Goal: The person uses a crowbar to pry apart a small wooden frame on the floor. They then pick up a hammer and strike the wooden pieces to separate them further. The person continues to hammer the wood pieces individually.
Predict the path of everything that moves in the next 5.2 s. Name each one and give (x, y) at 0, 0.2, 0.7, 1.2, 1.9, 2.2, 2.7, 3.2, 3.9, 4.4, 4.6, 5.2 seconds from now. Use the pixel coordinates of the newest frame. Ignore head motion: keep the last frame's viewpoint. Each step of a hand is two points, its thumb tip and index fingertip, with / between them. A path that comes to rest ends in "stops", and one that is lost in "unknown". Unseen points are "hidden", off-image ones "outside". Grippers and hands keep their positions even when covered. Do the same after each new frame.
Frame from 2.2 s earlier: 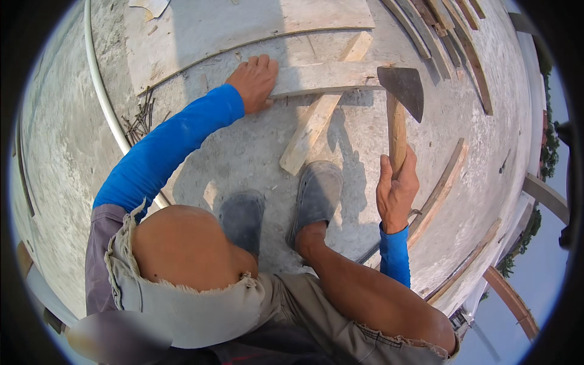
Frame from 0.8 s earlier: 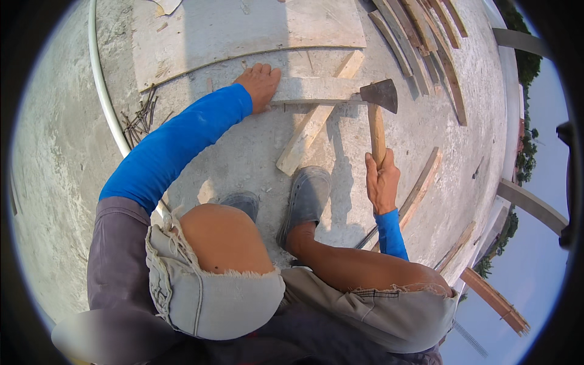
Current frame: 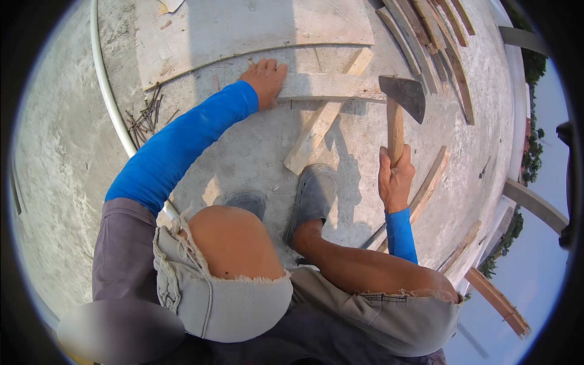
hatchet with wooden handle: (395, 126) (375, 123) (390, 134) (382, 139) (451, 131) (393, 123) (393, 139) (392, 128) (402, 133) (367, 155) (371, 162) (369, 163)
short gray wooden plank with nails: (319, 87) (314, 85) (330, 94) (332, 93) (330, 83) (330, 84) (329, 80) (327, 78) (328, 76) (331, 77) (326, 79) (312, 85)
left hand: (269, 100)/(277, 72) (270, 100)/(277, 71) (286, 109)/(291, 79) (287, 107)/(291, 78) (287, 99)/(285, 75) (288, 98)/(288, 74) (286, 97)/(285, 73) (285, 92)/(287, 65) (286, 93)/(288, 67) (288, 100)/(288, 74) (317, 125)/(306, 104) (331, 116)/(294, 131)
right hand: (380, 151)/(390, 153) (369, 151)/(376, 155) (378, 164)/(384, 163) (381, 172)/(393, 158) (410, 177)/(424, 166) (387, 157)/(398, 152) (384, 165)/(392, 165) (384, 158)/(394, 159) (385, 148)/(393, 150) (354, 171)/(355, 177) stops

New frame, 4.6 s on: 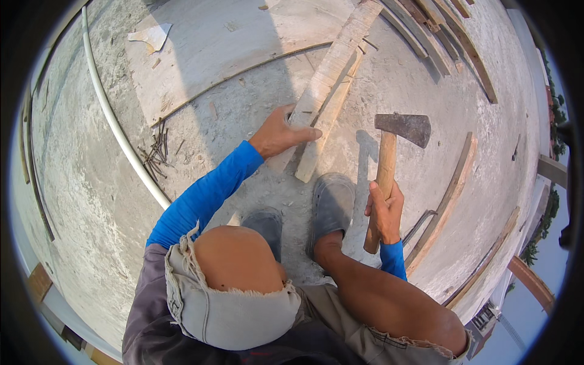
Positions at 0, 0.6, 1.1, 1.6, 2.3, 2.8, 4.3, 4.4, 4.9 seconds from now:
hatchet with wooden handle: (387, 164) (385, 166) (390, 167) (427, 161) (434, 110) (456, 98) (428, 143) (419, 158) (396, 160)
short gray wooden plank with nails: (321, 84) (309, 94) (307, 100) (350, 84) (342, 83) (344, 82) (343, 86) (341, 85) (338, 87)
left hand: (319, 135)/(308, 113) (332, 123)/(302, 143) (282, 72)/(309, 57) (307, 81)/(317, 61) (315, 95)/(313, 71) (319, 96)/(318, 74) (315, 95)/(314, 79) stops
right hand: (372, 181)/(374, 187) (372, 181)/(373, 187) (376, 181)/(376, 186) (409, 180)/(406, 180) (411, 144)/(421, 134) (424, 142)/(436, 131) (412, 162)/(409, 165) (403, 172)/(401, 177) (382, 180)/(382, 180)

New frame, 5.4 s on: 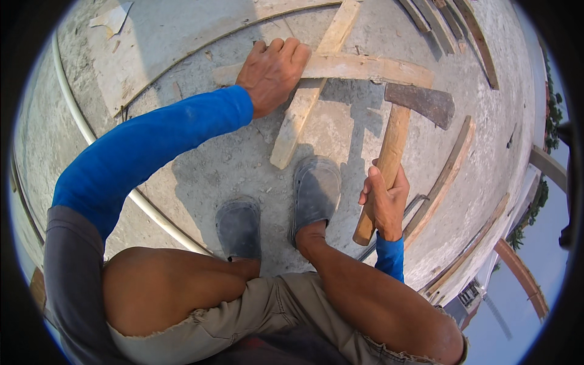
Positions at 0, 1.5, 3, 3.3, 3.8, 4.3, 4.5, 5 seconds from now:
hatchet with wooden handle: (394, 144) (358, 155) (410, 160) (401, 150) (414, 130) (430, 102) stops
short gray wooden plank with nails: (324, 66) (328, 48) (319, 57) stops
left hand: (289, 65)/(298, 56) (277, 61)/(291, 35) (275, 58)/(291, 36) (276, 58)/(289, 36) (279, 57)/(289, 40) (279, 53)/(298, 33) stops
right hand: (373, 165)/(373, 164) (356, 183)/(366, 184) (398, 188)/(393, 174) (394, 168)/(387, 166) (397, 147)/(402, 143) (418, 130)/(425, 125) (423, 131)/(428, 125) (426, 128)/(427, 113)

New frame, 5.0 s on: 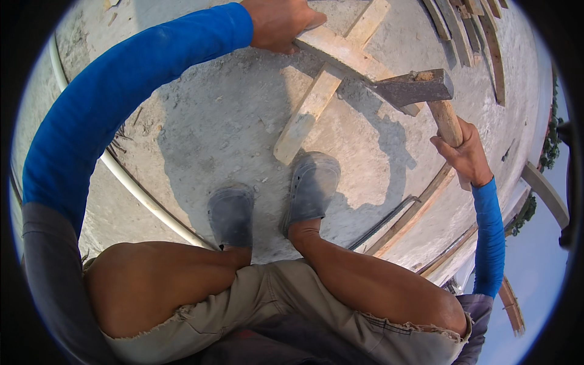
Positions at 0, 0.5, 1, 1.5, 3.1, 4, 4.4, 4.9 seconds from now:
hatchet with wooden handle: (443, 114) (433, 126) (438, 107) (426, 129) (393, 173) (384, 177) (415, 192) (378, 168)
short gray wooden plank with nails: (333, 50) (333, 48) (336, 47) (334, 47) (329, 48) (329, 92) (303, 103) (270, 83)
left hand: (295, 40)/(320, 22) (294, 39)/(318, 22) (294, 40)/(317, 21) (294, 40)/(317, 21) (282, 51)/(298, 23) (314, 97)/(283, 114) (275, 138)/(266, 104) (221, 110)/(234, 73)
right hand: (432, 139)/(435, 123) (434, 147)/(442, 138) (435, 131)/(439, 121) (422, 153)/(432, 149) (362, 177)/(367, 175) (372, 172)/(368, 176) (407, 189)/(396, 187) (364, 175)/(359, 172)

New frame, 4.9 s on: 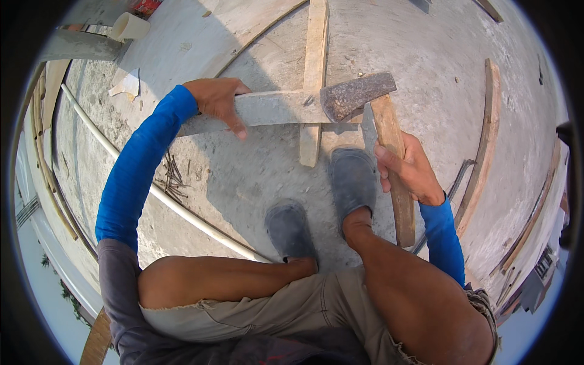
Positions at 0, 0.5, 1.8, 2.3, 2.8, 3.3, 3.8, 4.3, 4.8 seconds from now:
hatchet with wooden handle: (390, 137) (376, 120) (381, 112) (398, 120) (378, 108) (382, 89) (383, 96) (374, 96) (437, 94)
short gray wooden plank with nails: (274, 108) (276, 104) (285, 100) (281, 101) (282, 97) (282, 98) (286, 101) (282, 99) (263, 115)
left hand: (241, 141)/(246, 112) (265, 120)/(264, 89) (270, 119)/(273, 84) (265, 112)/(265, 81) (261, 107)/(266, 80) (260, 111)/(267, 83) (260, 108)/(268, 84) (258, 110)/(265, 85) (228, 134)/(253, 102)
right hand: (376, 148)/(377, 150) (362, 131)/(367, 134) (365, 134)/(375, 132) (377, 130)/(384, 129) (360, 118)/(368, 119) (371, 117)/(382, 110) (371, 123)/(382, 118) (366, 126)/(374, 114) (412, 98)/(421, 99)

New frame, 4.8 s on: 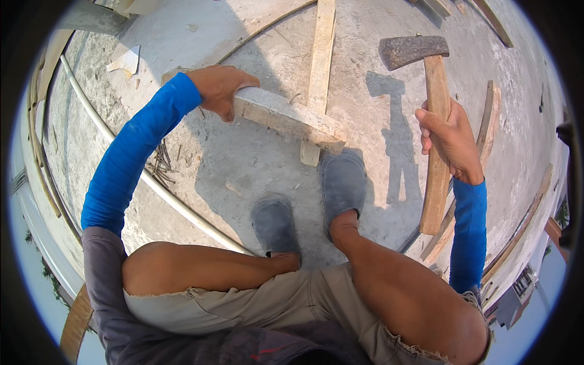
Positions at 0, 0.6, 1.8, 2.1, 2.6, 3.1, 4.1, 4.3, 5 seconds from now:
hatchet with wooden handle: (438, 109) (398, 135) (355, 139) (344, 135) (348, 145) (368, 139) (348, 111) (378, 106) (341, 105)
short gray wooden plank with nails: (260, 107) (228, 108) (295, 79) (302, 77) (297, 73) (291, 67) (300, 71) (300, 71) (296, 63)
left hand: (223, 122)/(251, 93) (219, 94)/(243, 86) (286, 41)/(319, 26) (282, 56)/(297, 25) (312, 61)/(302, 49) (310, 41)/(308, 46) (312, 19)/(301, 48) (309, 14)/(299, 53) (296, 12)/(295, 54)
right hand: (413, 110)/(422, 112) (379, 144)/(386, 139) (359, 169)/(372, 158) (346, 165)/(363, 153) (346, 174)/(356, 162) (357, 163)/(369, 144) (344, 132)/(355, 120) (360, 131)/(371, 121) (349, 132)/(362, 122)

